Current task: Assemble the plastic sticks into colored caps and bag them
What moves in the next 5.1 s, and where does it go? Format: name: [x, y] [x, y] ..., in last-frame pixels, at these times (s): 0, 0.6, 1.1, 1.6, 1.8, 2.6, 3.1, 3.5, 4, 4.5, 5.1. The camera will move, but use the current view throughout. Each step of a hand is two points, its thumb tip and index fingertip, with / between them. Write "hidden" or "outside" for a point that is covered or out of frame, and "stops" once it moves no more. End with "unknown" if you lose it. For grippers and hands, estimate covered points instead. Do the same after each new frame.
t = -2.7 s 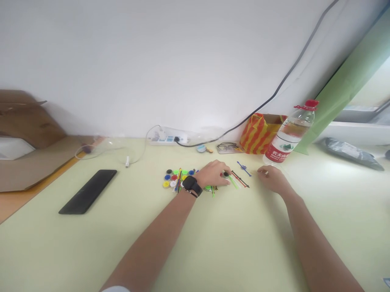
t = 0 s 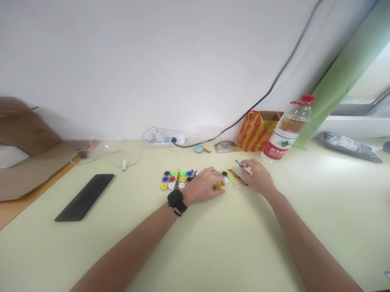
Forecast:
blue plastic stick: [242, 165] [242, 164] [231, 172] [227, 173] [236, 177] [237, 181] [236, 179] [236, 179] [236, 182] [235, 183] [233, 184]
blue plastic cap: [242, 165] [244, 164] [230, 172] [226, 172] hidden hidden hidden hidden [237, 192] stops
left hand: [223, 190]/[225, 189] [219, 172]/[222, 167] [228, 173]/[229, 170] [228, 174]/[230, 172] [230, 178]/[229, 177] [235, 201]/[241, 198] [241, 207]/[245, 204] [242, 205]/[239, 206] [235, 196]/[232, 195] [233, 198]/[236, 192] [229, 195]/[231, 191]
right hand: [242, 171]/[239, 166] [243, 166]/[246, 167] [227, 171]/[223, 170] [228, 174]/[227, 172] [232, 174]/[230, 173] [234, 176]/[233, 172] [233, 179]/[229, 174] [236, 179]/[231, 176] [235, 179]/[231, 176] [234, 182]/[233, 181] [232, 179]/[228, 176]

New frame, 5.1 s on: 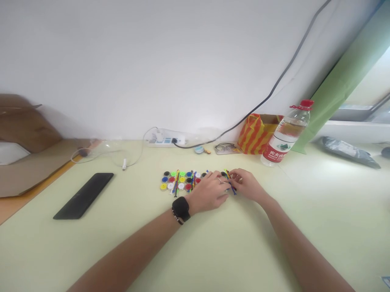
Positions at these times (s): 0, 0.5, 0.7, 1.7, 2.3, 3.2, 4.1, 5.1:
left hand: [228, 196]/[230, 193] [226, 196]/[226, 196] [226, 196]/[228, 194] [249, 236]/[245, 239] [253, 245]/[252, 243] [249, 246]/[248, 246] [251, 246]/[251, 244] [161, 173]/[162, 167]
right hand: [231, 181]/[228, 178] [233, 180]/[229, 180] [231, 182]/[229, 180] [239, 189]/[235, 187] [232, 180]/[231, 179] [211, 203]/[209, 181] [212, 191]/[211, 179] unknown

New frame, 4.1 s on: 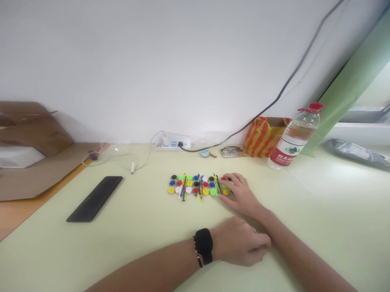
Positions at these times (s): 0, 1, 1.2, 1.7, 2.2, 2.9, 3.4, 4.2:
left hand: [264, 253]/[263, 251] [169, 177]/[171, 170] [172, 179]/[173, 172] [164, 181]/[164, 172] stops

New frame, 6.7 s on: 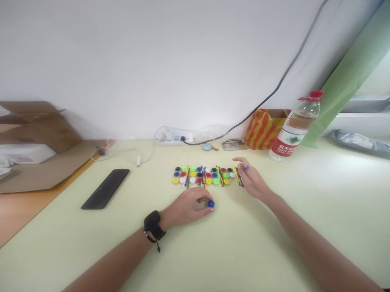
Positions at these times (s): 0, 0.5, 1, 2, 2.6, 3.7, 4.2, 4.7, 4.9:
blue plastic stick: [246, 169] [229, 192] [219, 193] [210, 201] [217, 201] [216, 198] [211, 192] [201, 190] [205, 189]
blue plastic cap: [211, 204] [208, 193] [211, 198] [212, 199] [215, 202] [214, 195] [212, 191] [204, 187] [204, 187]
left hand: [213, 210]/[213, 205] [215, 201]/[213, 192] [217, 210]/[217, 197] [217, 204]/[220, 198] [219, 207]/[221, 203] [214, 200]/[214, 191] [210, 193]/[212, 186] [202, 182]/[203, 191] [202, 183]/[202, 191]
right hand: [237, 168]/[232, 166] [228, 195]/[227, 196] [223, 200]/[226, 211] [221, 198]/[220, 196] [222, 195]/[221, 194] [222, 197]/[226, 198] [225, 193]/[227, 194] [228, 189]/[229, 191] [228, 188]/[229, 190]

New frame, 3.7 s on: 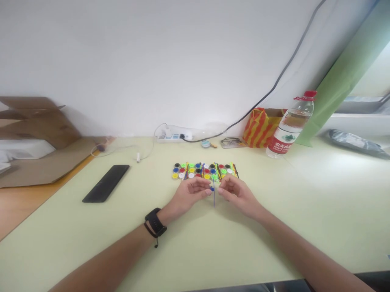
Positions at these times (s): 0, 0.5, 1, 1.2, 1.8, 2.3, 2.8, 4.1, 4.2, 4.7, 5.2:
blue plastic stick: [214, 191] [208, 185] [199, 183] [203, 183] [202, 187] [208, 182] [214, 186] [254, 171] [255, 170] [258, 171] [258, 171]
blue plastic cap: [212, 189] [209, 185] [202, 181] [202, 181] [204, 184] [209, 184] [214, 190] [257, 172] [257, 172] hidden hidden
left hand: [212, 193]/[211, 185] [208, 186]/[210, 180] [201, 176]/[201, 184] [200, 176]/[200, 185] [202, 180]/[206, 179] [205, 185]/[207, 179] [211, 192]/[214, 191] [212, 191]/[213, 194] stops
right hand: [219, 189]/[223, 191] [222, 186]/[224, 187] [225, 182]/[226, 184] [225, 181]/[226, 184] [224, 182]/[226, 184] [222, 184]/[224, 186] [216, 194]/[216, 193] [253, 173]/[257, 176] [253, 172]/[257, 174] [239, 177]/[242, 181] [238, 178]/[239, 181]

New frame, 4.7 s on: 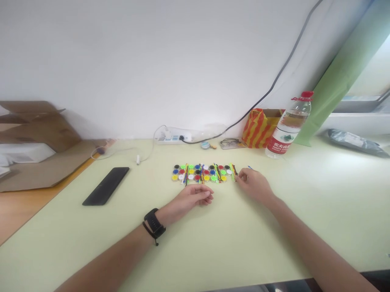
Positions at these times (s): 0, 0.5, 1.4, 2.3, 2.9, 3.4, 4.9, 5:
yellow plastic stick: [233, 172] [232, 171] [234, 173] [236, 172] [236, 172] [220, 193] [212, 193] [212, 193]
yellow plastic cap: [224, 178] [224, 178] [224, 178] [224, 178] [224, 178] [224, 178] [208, 194] [209, 194]
left hand: [211, 193]/[213, 195] [212, 194]/[214, 195] [213, 194]/[214, 196] [212, 194]/[214, 196] [212, 195]/[214, 197] [215, 208]/[213, 194] [213, 198]/[214, 195] [214, 199]/[214, 196]
right hand: [238, 178]/[241, 181] [237, 178]/[238, 181] [239, 176]/[239, 179] [244, 170]/[241, 171] [244, 172]/[239, 173] [234, 184]/[229, 186] [219, 192]/[215, 193] [219, 191]/[216, 190]

